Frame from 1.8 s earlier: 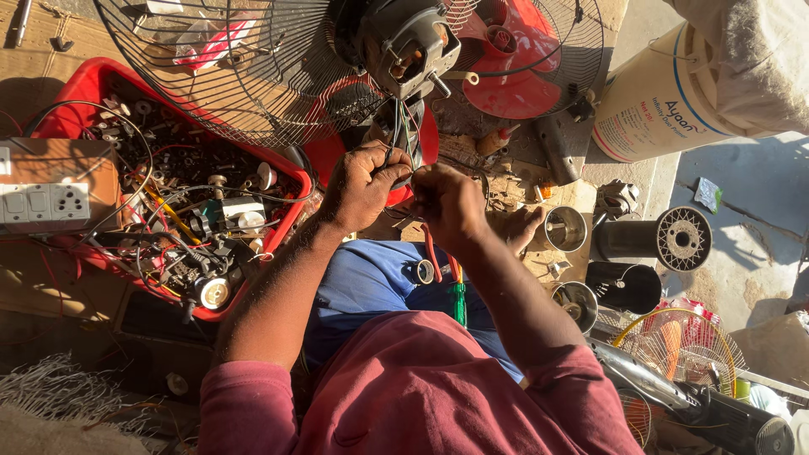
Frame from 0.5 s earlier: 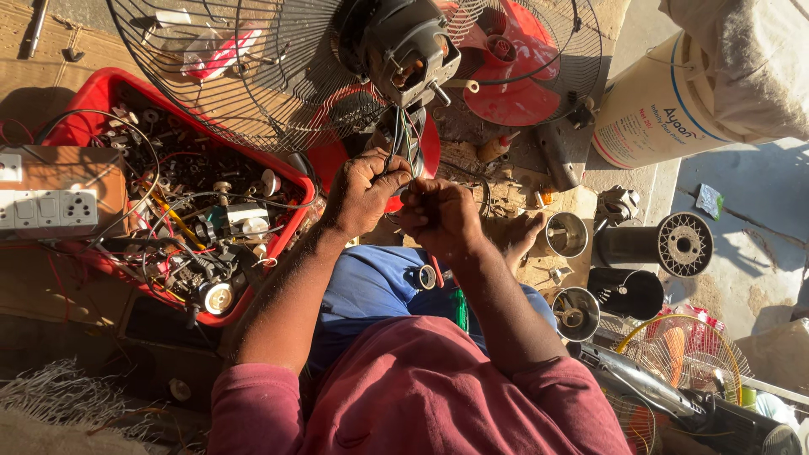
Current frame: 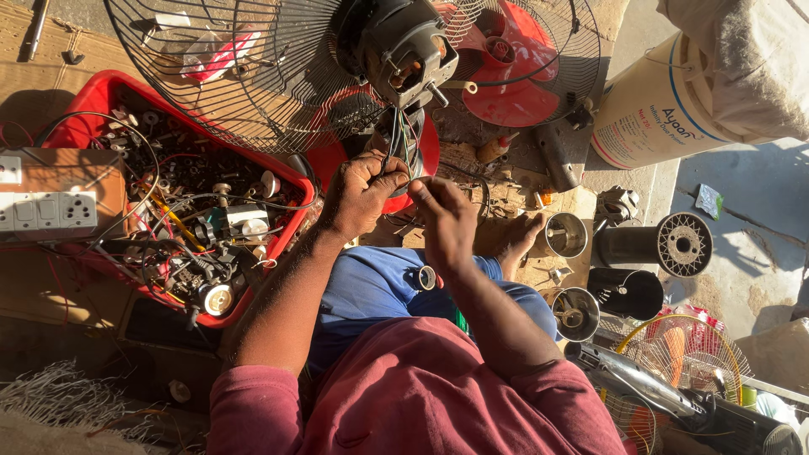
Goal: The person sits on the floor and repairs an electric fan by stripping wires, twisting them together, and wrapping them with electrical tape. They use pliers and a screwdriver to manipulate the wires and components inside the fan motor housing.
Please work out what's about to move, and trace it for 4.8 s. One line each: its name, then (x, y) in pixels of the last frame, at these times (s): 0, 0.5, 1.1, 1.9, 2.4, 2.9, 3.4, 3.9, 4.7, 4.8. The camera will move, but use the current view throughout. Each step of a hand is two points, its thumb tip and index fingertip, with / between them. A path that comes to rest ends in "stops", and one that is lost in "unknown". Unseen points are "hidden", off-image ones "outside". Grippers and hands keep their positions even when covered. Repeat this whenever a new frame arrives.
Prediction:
bunch of coloured fan motor wires: (401, 142) (400, 141) (400, 141) (370, 146) (351, 141) (335, 142) (359, 138) (354, 143) stops
left hand: (405, 176)/(408, 175) (405, 175)/(406, 174) (404, 175)/(406, 173) (371, 178)/(379, 178) (349, 175)/(354, 170) (295, 145)/(300, 149) (343, 180)/(352, 152) (338, 185)/(343, 174) (342, 192)/(343, 178) (337, 195)/(344, 177)
right hand: (420, 178)/(418, 181) (412, 190)/(420, 176) (409, 192)/(416, 177) (387, 185)/(382, 186) (366, 191)/(374, 174) (386, 166)/(370, 173) (369, 167)/(375, 179) (378, 172)/(376, 165) (372, 166)/(374, 178) (370, 165)/(371, 178)

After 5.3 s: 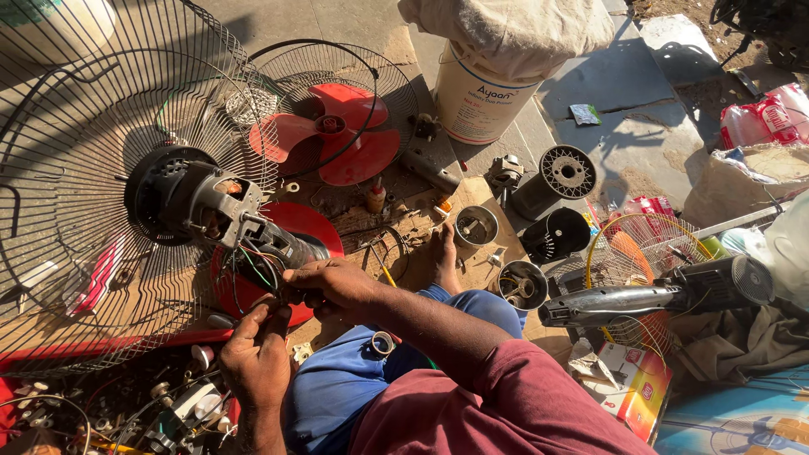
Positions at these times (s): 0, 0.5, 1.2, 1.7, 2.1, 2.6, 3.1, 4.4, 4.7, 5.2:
black electrical tape roll: (380, 344) (380, 344) (378, 343) (377, 343) (375, 343) (375, 342) (375, 343) (353, 325) stops
bunch of coloured fan motor wires: (259, 269) (258, 273) (247, 276) (246, 283) (243, 283) (240, 283) (239, 283) (230, 286) (232, 288) (234, 292)
left hand: (273, 325)/(269, 301) (283, 317)/(277, 304) (268, 318)/(260, 308) (254, 322)/(249, 315) (257, 323)/(238, 315) (240, 322)/(232, 318) (234, 324)/(233, 320) (213, 329)/(211, 325) stops
right hand: (287, 274)/(292, 293) (279, 298)/(278, 299) (277, 303)/(272, 296) (386, 359)/(370, 358) (387, 371)/(365, 361) (384, 361)/(370, 350) (378, 356)/(371, 355) (359, 335)/(355, 333) (363, 330)/(359, 328) (361, 325)/(358, 324)

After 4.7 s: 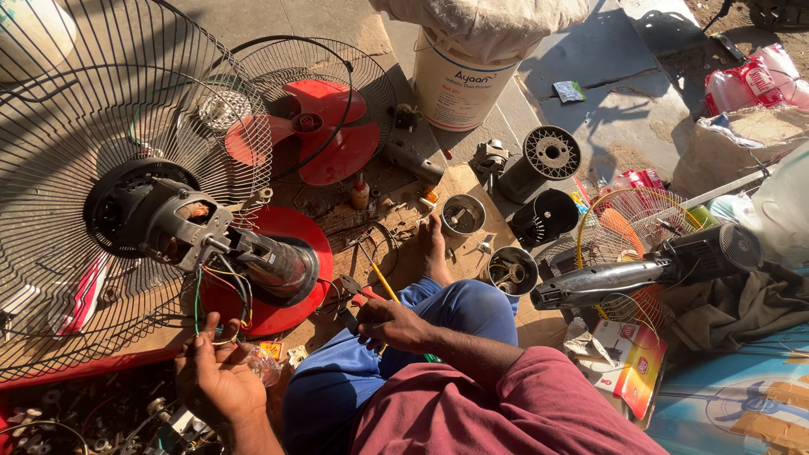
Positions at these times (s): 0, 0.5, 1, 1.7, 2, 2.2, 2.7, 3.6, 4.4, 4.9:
black electrical tape roll: (349, 322) (348, 321) (330, 305) (368, 270) (343, 267) (277, 275) (281, 276) (282, 280) (248, 300) (230, 311)
bunch of coloured fan motor wires: (221, 297) (223, 301) (216, 300) (255, 272) (259, 264) (252, 261) (259, 252) (260, 251) (206, 272) (212, 277)
left hand: (200, 336)/(200, 333) (204, 338)/(200, 338) (195, 349)/(197, 339) (253, 321)/(257, 310) (274, 306)/(269, 292) (281, 295)/(276, 284) (276, 296)/(272, 274) (279, 292)/(280, 279) (236, 343)/(224, 323) (217, 324)/(219, 311)
right hand: (359, 327)/(354, 326) (356, 323)/(353, 322) (340, 310)/(336, 306) (391, 266)/(385, 269) (364, 262)/(354, 265) (304, 274)/(290, 270) (296, 278)/(279, 273) (295, 282)/(278, 278) (199, 351)/(179, 300) (250, 313)/(226, 291)

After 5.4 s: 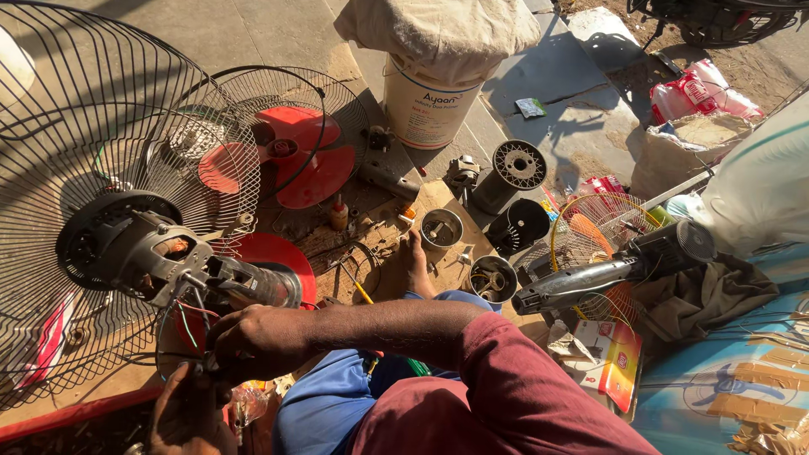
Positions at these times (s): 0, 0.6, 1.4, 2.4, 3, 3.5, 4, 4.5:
black electrical tape roll: (210, 364) (193, 370) hidden hidden (203, 359) (198, 368) (200, 372) (259, 330)
bunch of coloured fan motor wires: (187, 329) (194, 327) (227, 296) (212, 299) (186, 319) (185, 330) (195, 326) (243, 289)
left hand: (187, 367)/(194, 355) (206, 374)/(212, 359) (230, 347)/(259, 348) (259, 369)/(264, 369) (173, 383)/(196, 371) (190, 385)/(192, 375) (221, 388)/(222, 381) (244, 326)/(275, 341)
right hand: (226, 382)/(218, 371) (221, 396)/(210, 389) (255, 340)/(237, 343) (228, 350)/(213, 349) (215, 369)/(181, 341) (222, 390)/(207, 381) (212, 391)/(199, 387) (283, 333)/(256, 324)

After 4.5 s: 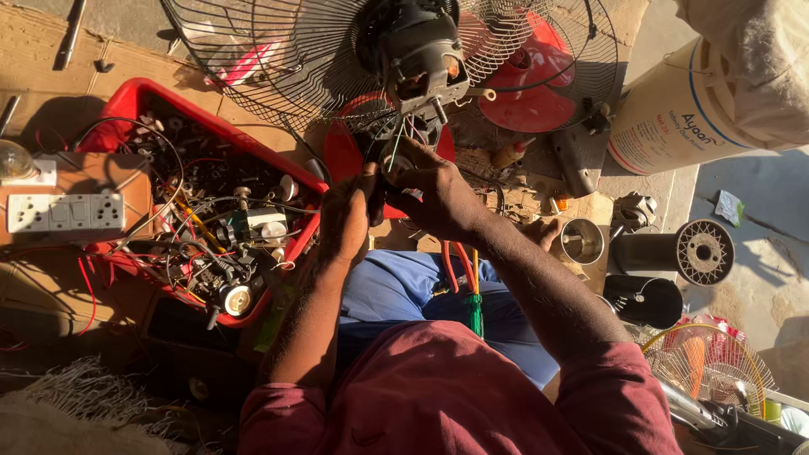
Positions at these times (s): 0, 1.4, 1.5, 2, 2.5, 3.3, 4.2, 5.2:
black electrical tape roll: (383, 185) (392, 182) (391, 180) (388, 179) (389, 163) hidden hidden hidden
bunch of coloured fan motor wires: (396, 143) (393, 144) (391, 143) (390, 141) (388, 131) (359, 137) (359, 137) (334, 126)
left hand: (369, 171)/(377, 203) (379, 187)/(379, 175) (382, 188)/(381, 176) (365, 166)/(370, 186) (366, 184)/(367, 180) (343, 188)/(345, 180) (335, 182)/(352, 164) (301, 176)/(316, 161)
right hand: (395, 203)/(387, 178) (401, 196)/(396, 170) (403, 190)/(397, 163) (387, 194)/(382, 168) (398, 154)/(380, 147) (365, 176)/(365, 179) (352, 182)/(358, 180) (317, 171)/(321, 171)

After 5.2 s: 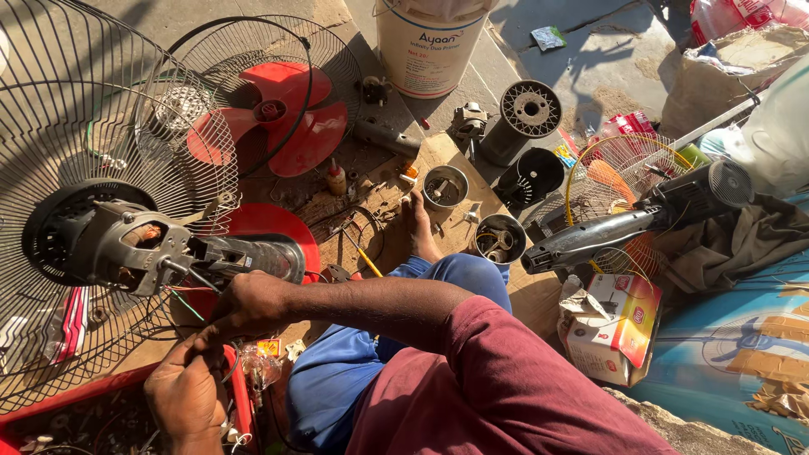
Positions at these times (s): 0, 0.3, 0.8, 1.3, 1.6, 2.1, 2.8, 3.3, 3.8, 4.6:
bunch of coloured fan motor wires: (190, 293) (194, 295) (191, 297) (201, 293) (203, 295) (192, 308) (232, 276) (201, 266) (207, 270) (230, 264)
left hand: (207, 350)/(207, 327) (218, 335)/(219, 319) (214, 335)/(211, 327) (215, 319)/(218, 316) (220, 317)/(213, 313) (200, 343)/(196, 341) (242, 320)/(235, 319) (217, 309)/(208, 301) (224, 298)/(219, 292) (244, 304)/(238, 302)
right hand: (202, 345)/(213, 335) (225, 346)/(215, 329) (205, 344)/(232, 336) (215, 362)/(210, 359) (299, 383)/(288, 375) (337, 343)/(338, 318) (306, 265)/(282, 248) (230, 290)/(196, 285) (245, 283)/(218, 276) (258, 298)/(241, 295)

